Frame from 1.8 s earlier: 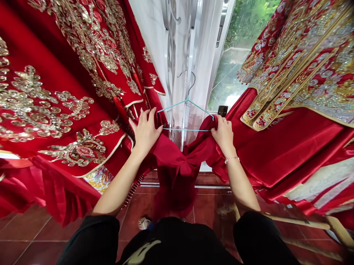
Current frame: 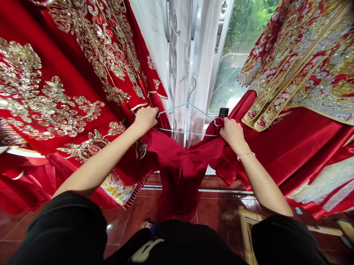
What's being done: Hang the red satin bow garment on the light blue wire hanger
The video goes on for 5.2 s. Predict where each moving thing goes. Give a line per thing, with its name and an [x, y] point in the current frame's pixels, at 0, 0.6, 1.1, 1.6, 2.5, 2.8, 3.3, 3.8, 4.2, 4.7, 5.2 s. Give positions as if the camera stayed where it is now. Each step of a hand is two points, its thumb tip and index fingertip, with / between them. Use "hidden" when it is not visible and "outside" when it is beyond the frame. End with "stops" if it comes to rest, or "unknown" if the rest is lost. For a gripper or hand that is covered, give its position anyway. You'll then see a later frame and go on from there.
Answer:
red satin bow garment: [184, 160] [184, 161] [185, 159] [184, 160] [190, 188] [193, 189] [189, 188] [188, 190] [187, 191] [185, 196] [182, 199]
left hand: [152, 119]/[156, 114] [139, 119]/[146, 118] [133, 122]/[141, 123] [132, 129]/[134, 122] [152, 190]/[152, 191] [161, 186]/[163, 187] [153, 177]/[153, 177] [177, 177]/[178, 173] [185, 169]/[181, 178] [192, 170]/[195, 174] [186, 177]/[190, 173]
right hand: [226, 127]/[224, 124] [226, 128]/[223, 127] [228, 123]/[232, 122] [230, 130]/[237, 131] [221, 162]/[227, 164] [217, 166]/[222, 167] [214, 168]/[218, 171] [204, 171]/[210, 173] [202, 175]/[206, 174] [195, 179]/[191, 176] [182, 180]/[186, 181]

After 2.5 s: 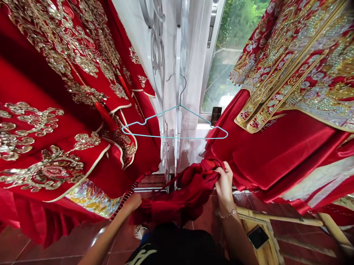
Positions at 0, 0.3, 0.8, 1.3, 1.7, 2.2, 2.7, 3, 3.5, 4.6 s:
red satin bow garment: [183, 195] [186, 197] [181, 197] [179, 201] [178, 202] [176, 208] [173, 211] [172, 204] [174, 182] [174, 187]
left hand: [142, 199]/[141, 201] [152, 194]/[154, 195] [141, 187]/[142, 186] [168, 187]/[169, 181] [176, 180]/[172, 188] [183, 180]/[187, 183] [177, 189]/[182, 182] [156, 191]/[162, 179] [120, 160]/[96, 142] [137, 131]/[139, 114]
right hand: [215, 168]/[221, 170] [211, 174]/[216, 175] [207, 177]/[212, 179] [197, 181]/[203, 182] [195, 185]/[199, 184] [187, 188]/[183, 185] [173, 191]/[177, 191] [200, 176]/[195, 172] [231, 141]/[230, 132] [210, 132]/[210, 131]

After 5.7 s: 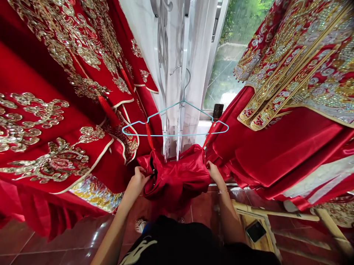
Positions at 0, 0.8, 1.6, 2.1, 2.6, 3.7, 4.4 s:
red satin bow garment: [177, 179] [174, 178] [176, 179] [176, 178] [177, 179] [178, 170] [179, 164]
left hand: [150, 175]/[145, 173] [139, 174]/[134, 179] [139, 180]/[143, 166] [130, 182]/[129, 169] [135, 185]/[134, 177] [130, 122]/[95, 94] [146, 128]/[137, 106]
right hand: [204, 168]/[206, 167] [206, 173]/[205, 171] [207, 171]/[205, 168] [224, 163]/[223, 158] [219, 168]/[218, 164] [222, 128]/[242, 106] [221, 114]/[238, 93]

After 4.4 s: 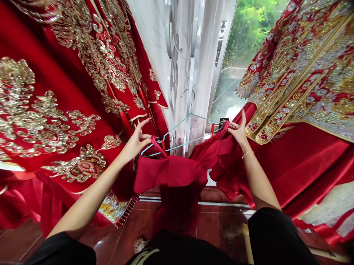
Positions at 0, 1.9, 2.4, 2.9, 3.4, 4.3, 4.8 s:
left hand: [155, 138]/[150, 119] [136, 157]/[131, 157] [153, 136]/[142, 132] [149, 120]/[146, 122] unknown
right hand: [224, 127]/[241, 108] [229, 139]/[229, 135] [226, 134]/[221, 126] [221, 134]/[217, 137] [220, 135]/[217, 139] [220, 137]/[215, 140] [215, 138]/[213, 143]

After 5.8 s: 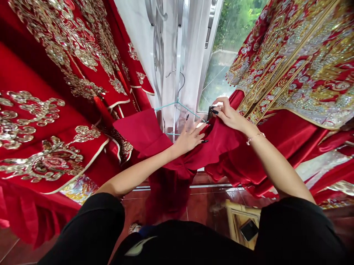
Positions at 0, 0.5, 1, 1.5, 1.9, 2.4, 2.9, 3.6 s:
red satin bow garment: [177, 168] [168, 163] [166, 174] [167, 176] [170, 180] [173, 173] [172, 173] [171, 168]
left hand: [201, 141]/[204, 137] [187, 156]/[196, 144] [144, 155]/[145, 154] unknown
right hand: [216, 112]/[210, 104] [206, 93]/[208, 79] [219, 144]/[224, 136] [206, 151]/[203, 141] [212, 135]/[217, 138] [233, 140]/[235, 130] [200, 129]/[204, 113] [206, 130]/[207, 121]

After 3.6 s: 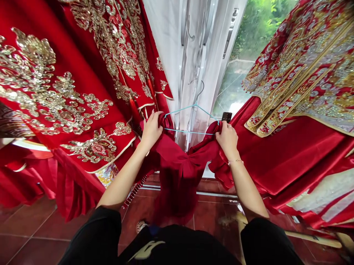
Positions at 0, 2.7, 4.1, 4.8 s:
red satin bow garment: [184, 165] [177, 206] [184, 209] [171, 207]
left hand: [159, 127]/[163, 113] [146, 197]/[150, 196] [158, 176]/[165, 178] [139, 188]/[142, 192]
right hand: [220, 132]/[220, 124] [222, 203]/[215, 203] [214, 217]/[211, 219] [209, 221]/[208, 222]

